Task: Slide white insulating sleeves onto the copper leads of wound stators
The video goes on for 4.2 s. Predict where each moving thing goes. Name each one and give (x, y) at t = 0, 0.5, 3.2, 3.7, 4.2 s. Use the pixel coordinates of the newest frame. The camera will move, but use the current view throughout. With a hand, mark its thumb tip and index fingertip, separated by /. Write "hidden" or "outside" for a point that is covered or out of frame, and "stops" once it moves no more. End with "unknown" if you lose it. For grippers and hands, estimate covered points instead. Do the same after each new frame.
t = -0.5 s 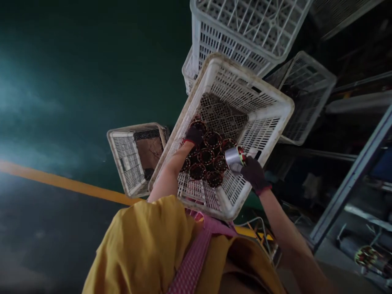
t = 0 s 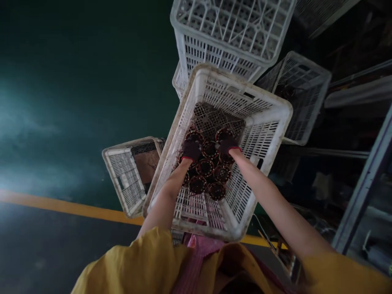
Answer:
copper-wound steel stator: hidden hidden (264, 128) (252, 127) hidden
right hand: (215, 139)/(220, 136) (281, 194)/(274, 186) (247, 122)/(251, 125) (254, 146)/(253, 141) (368, 241)/(370, 233)

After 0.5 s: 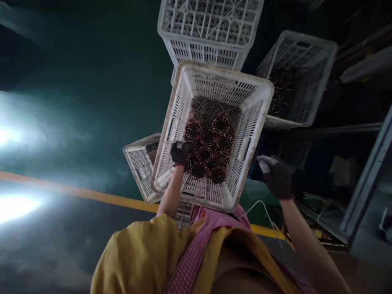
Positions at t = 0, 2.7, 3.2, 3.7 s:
copper-wound steel stator: hidden (250, 110) (237, 110) hidden
left hand: (183, 137)/(184, 141) (204, 129)/(201, 127) (204, 131)/(200, 129) unknown
right hand: (262, 165)/(259, 160) (234, 107)/(240, 109) (240, 126)/(240, 123) (373, 214)/(379, 208)

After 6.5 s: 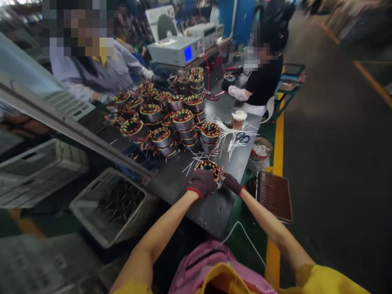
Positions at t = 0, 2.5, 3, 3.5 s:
copper-wound steel stator: (208, 172) outside outside outside
left hand: (217, 183)/(210, 180) outside outside outside

